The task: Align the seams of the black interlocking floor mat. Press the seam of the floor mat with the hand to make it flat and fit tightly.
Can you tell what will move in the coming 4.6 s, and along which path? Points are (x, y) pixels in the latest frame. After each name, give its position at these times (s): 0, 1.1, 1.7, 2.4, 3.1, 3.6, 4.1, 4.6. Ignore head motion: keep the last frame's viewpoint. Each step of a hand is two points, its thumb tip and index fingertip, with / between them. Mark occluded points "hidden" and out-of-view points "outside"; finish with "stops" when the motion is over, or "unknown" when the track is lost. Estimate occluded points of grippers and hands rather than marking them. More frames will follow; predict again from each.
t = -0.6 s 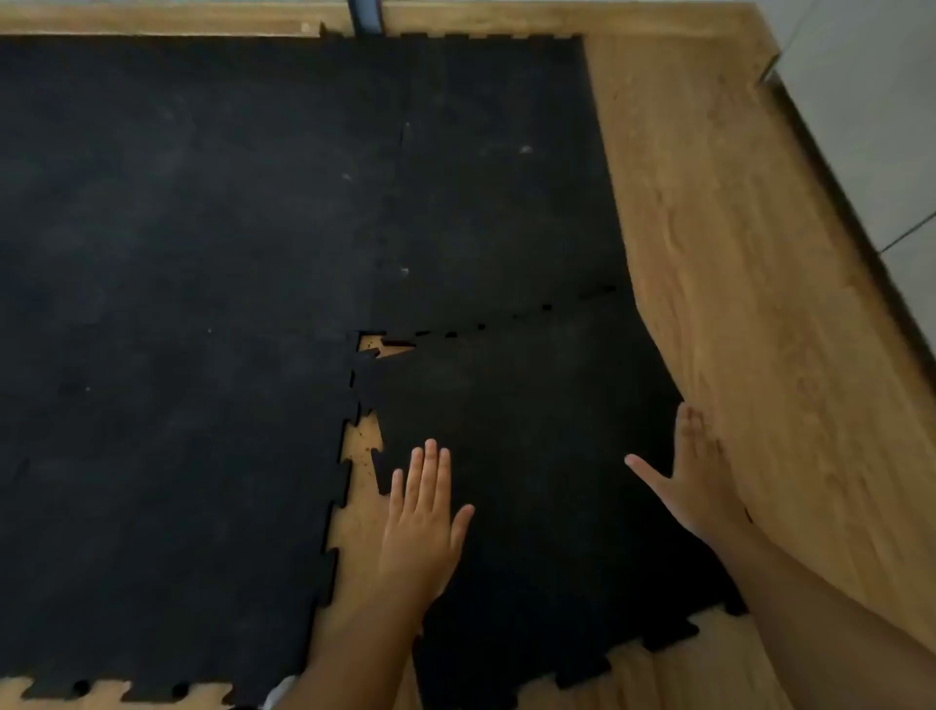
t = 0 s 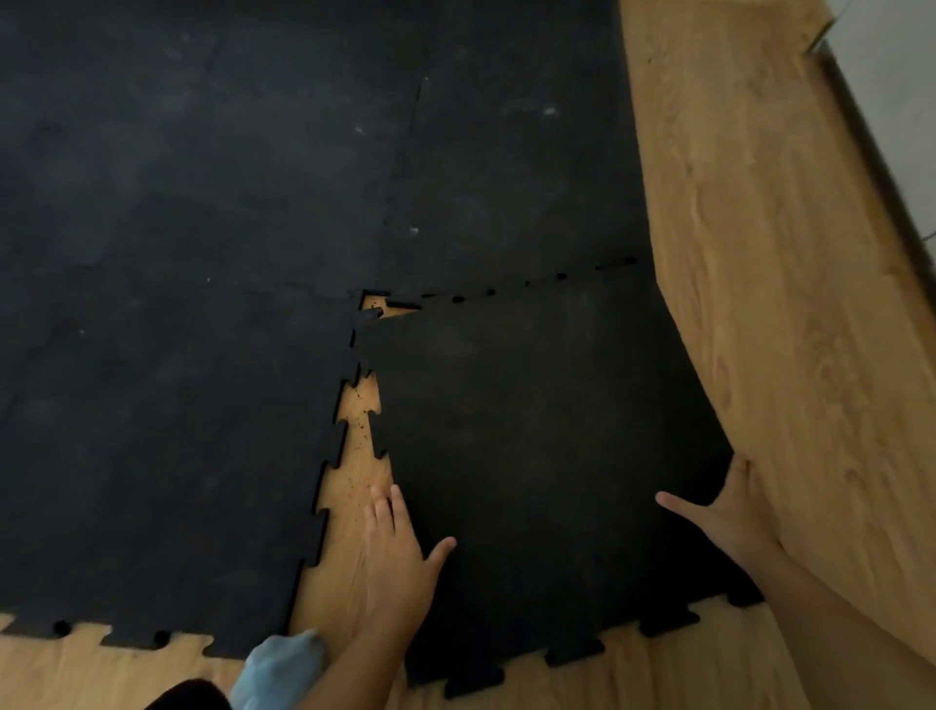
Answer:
black interlocking floor mat tile: (538, 447) (500, 470) (507, 476) (520, 463) (500, 443) stops
left hand: (451, 529)/(389, 480) (354, 450)/(332, 441) (356, 467)/(314, 425) (409, 647)/(335, 596) (377, 622)/(321, 589) (382, 614)/(302, 566) (381, 602)/(301, 566) (344, 592)/(328, 586)
right hand: (654, 495)/(753, 443) (629, 534)/(717, 541) (598, 528)/(688, 485) (503, 546)/(571, 460) (319, 491)/(351, 439) (330, 415)/(363, 368) (317, 406)/(361, 366) (328, 353)/(358, 306)

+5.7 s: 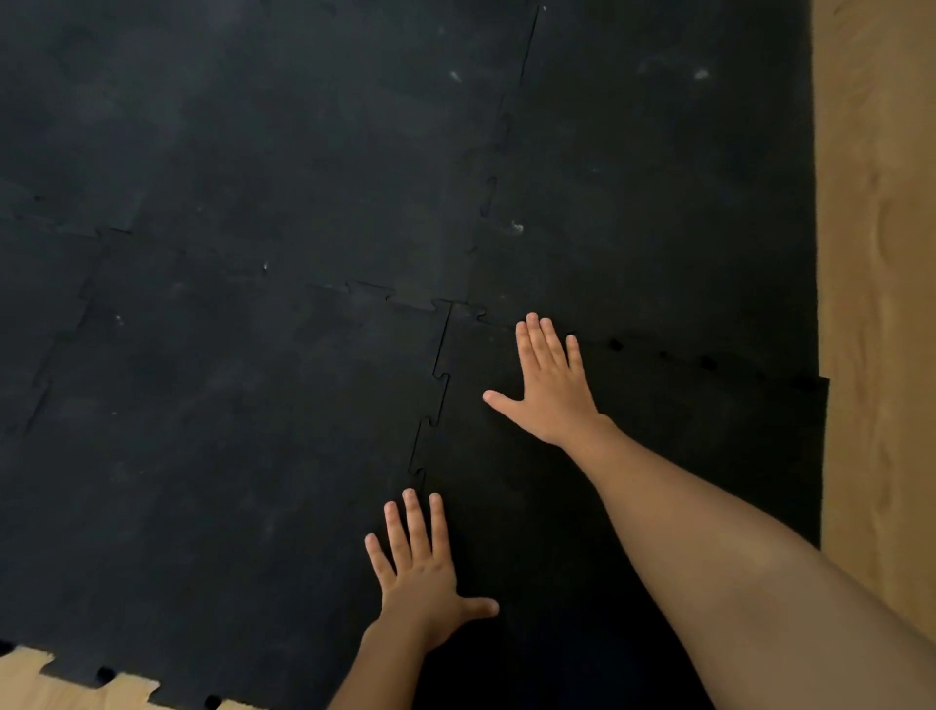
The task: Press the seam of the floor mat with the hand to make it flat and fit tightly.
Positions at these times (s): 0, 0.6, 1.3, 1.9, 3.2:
left hand: (497, 608)/(425, 497) (498, 603)/(423, 495) (550, 395)/(509, 338) (576, 391)/(536, 325) (700, 437)/(681, 358)
right hand: (486, 389)/(525, 320) (528, 400)/(584, 333) (599, 413)/(640, 348) (666, 397)/(696, 349) (734, 425)/(807, 378)

